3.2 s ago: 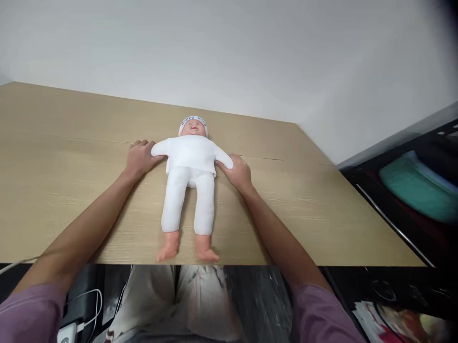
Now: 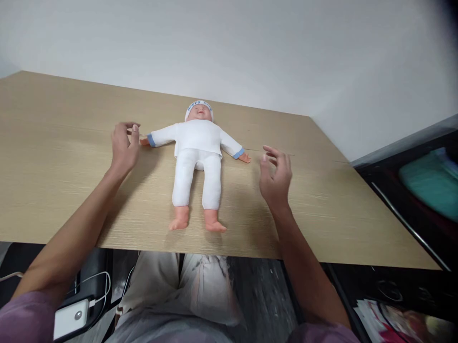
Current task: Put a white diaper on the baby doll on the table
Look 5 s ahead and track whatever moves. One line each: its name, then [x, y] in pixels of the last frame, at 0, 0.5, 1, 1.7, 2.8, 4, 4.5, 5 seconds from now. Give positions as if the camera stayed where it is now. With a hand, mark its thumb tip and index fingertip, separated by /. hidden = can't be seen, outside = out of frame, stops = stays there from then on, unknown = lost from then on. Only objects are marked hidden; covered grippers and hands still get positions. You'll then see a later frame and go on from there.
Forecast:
white diaper: [209, 288] [209, 288] outside [193, 297] [189, 264] [197, 202] [198, 194] [196, 193]
left hand: [132, 130]/[136, 132] [202, 278]/[197, 274] outside/[215, 321] [180, 313]/[180, 287] [193, 208]/[215, 214] [232, 154]/[240, 137] [232, 152]/[241, 139] [234, 155]/[241, 137]
right hand: [267, 164]/[264, 153] [225, 280]/[226, 275] outside/[233, 334] [213, 304]/[223, 280] [183, 262]/[177, 238] [185, 168]/[188, 159] [223, 164]/[225, 159] [221, 164]/[229, 161]

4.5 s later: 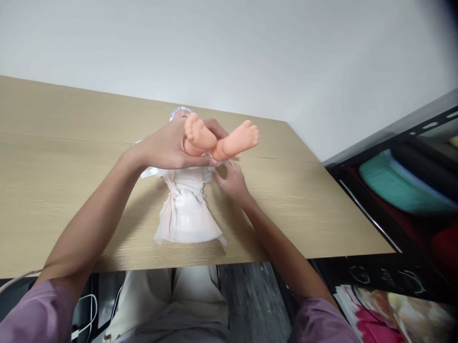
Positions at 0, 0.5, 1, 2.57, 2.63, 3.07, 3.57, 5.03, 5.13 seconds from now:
white diaper: [188, 202] [186, 202] [188, 201] [184, 198] [184, 198] [184, 198] [184, 198] [186, 170] [187, 169]
left hand: [219, 166]/[226, 152] [221, 169]/[227, 150] [222, 171]/[224, 152] [213, 179]/[218, 158] [213, 183]/[219, 162] [163, 208]/[174, 195] [151, 208]/[173, 207] [175, 146]/[172, 151] [173, 144]/[172, 142]

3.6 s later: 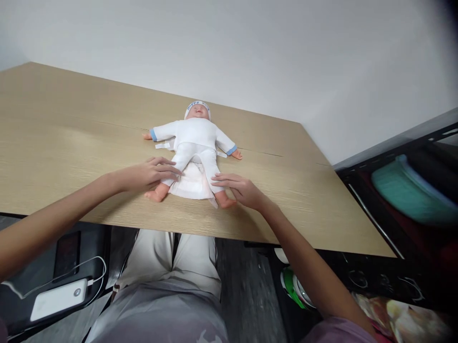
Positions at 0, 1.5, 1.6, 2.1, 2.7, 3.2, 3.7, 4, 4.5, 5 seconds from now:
white diaper: [192, 179] [196, 155] [197, 155] [195, 159] [195, 158] [196, 157] [197, 157] [194, 155] [189, 159] [191, 158]
left hand: [163, 181]/[182, 183] [188, 132]/[185, 137] [186, 130]/[185, 129] [218, 160]/[217, 153] [216, 164]/[220, 140] [212, 163]/[221, 131] [213, 159]/[217, 129] [175, 142]/[174, 135] [164, 150]/[156, 153] [183, 134]/[182, 144]
right hand: [228, 184]/[212, 186] [216, 145]/[218, 146] [221, 147]/[224, 147] [220, 163]/[228, 164] [218, 144]/[223, 153] [213, 150]/[211, 146] [213, 155]/[206, 141] [213, 148]/[205, 136] [175, 146]/[172, 135] [180, 142]/[176, 124]

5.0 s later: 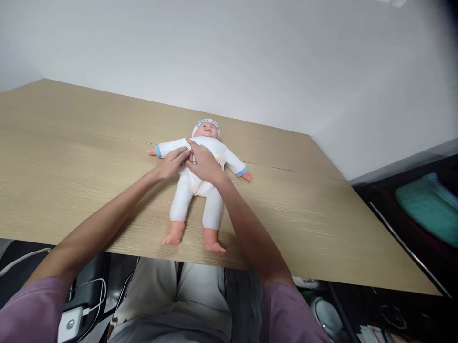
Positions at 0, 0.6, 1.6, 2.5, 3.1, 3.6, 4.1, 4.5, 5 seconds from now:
baby doll in white clothes: [202, 164] [202, 164] [202, 164] [202, 164] [202, 164] [202, 164] [201, 158] [230, 230] outside
white diaper: [199, 176] [199, 176] [202, 174] [200, 174] [201, 174] [201, 173] [200, 174] [245, 268] outside
left hand: [192, 151]/[190, 160] [186, 154]/[182, 153] [198, 188]/[188, 192] [195, 185]/[181, 172] [198, 180]/[196, 177] [192, 184]/[185, 176] [178, 154]/[173, 143] [174, 232]/[164, 203] outside
right hand: [187, 158]/[184, 139] [202, 150]/[191, 140] [205, 194]/[204, 192] [209, 186]/[217, 185] [209, 184]/[214, 192] [214, 193]/[215, 189] [227, 163]/[233, 154] [261, 186]/[256, 172] [214, 300]/[204, 277]

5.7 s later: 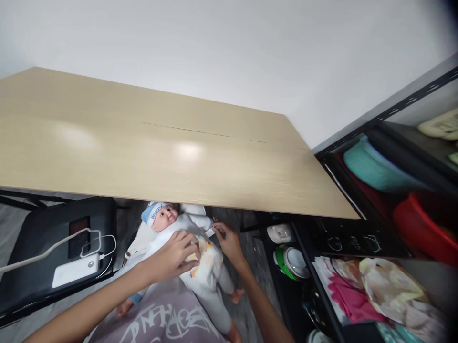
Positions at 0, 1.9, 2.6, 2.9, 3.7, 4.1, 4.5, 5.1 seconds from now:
baby doll in white clothes: [183, 255] [177, 257] [177, 257] [177, 257] [170, 262] [163, 276] [192, 246] [190, 189]
white diaper: [204, 267] hidden hidden [198, 235] hidden hidden hidden [200, 243]
left hand: [199, 262]/[199, 258] [210, 294]/[223, 275] [208, 299]/[221, 277] [208, 300]/[221, 276] [150, 272]/[150, 264] [130, 289]/[125, 265] [145, 240]/[144, 220] [158, 173]/[153, 166]

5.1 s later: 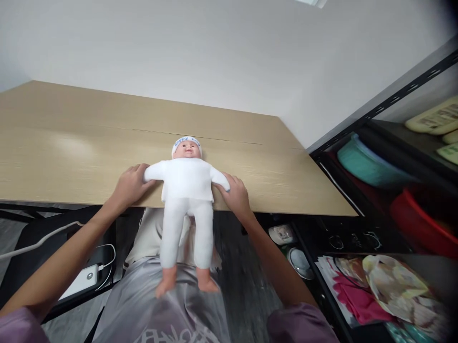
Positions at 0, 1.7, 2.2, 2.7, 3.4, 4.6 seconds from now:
baby doll in white clothes: [188, 193] [184, 137] stops
white diaper: [204, 250] [204, 250] [204, 250] [198, 263] [186, 242] [185, 212]
left hand: [155, 179]/[150, 172] [159, 136]/[150, 120] [190, 241]/[188, 239] [192, 282]/[184, 255] [182, 240]/[182, 238] [183, 182]/[202, 183]
right hand: [216, 182]/[219, 174] [211, 146]/[217, 130] [218, 231]/[215, 232] [210, 276]/[218, 260] [201, 240]/[209, 232] [177, 213]/[177, 195]

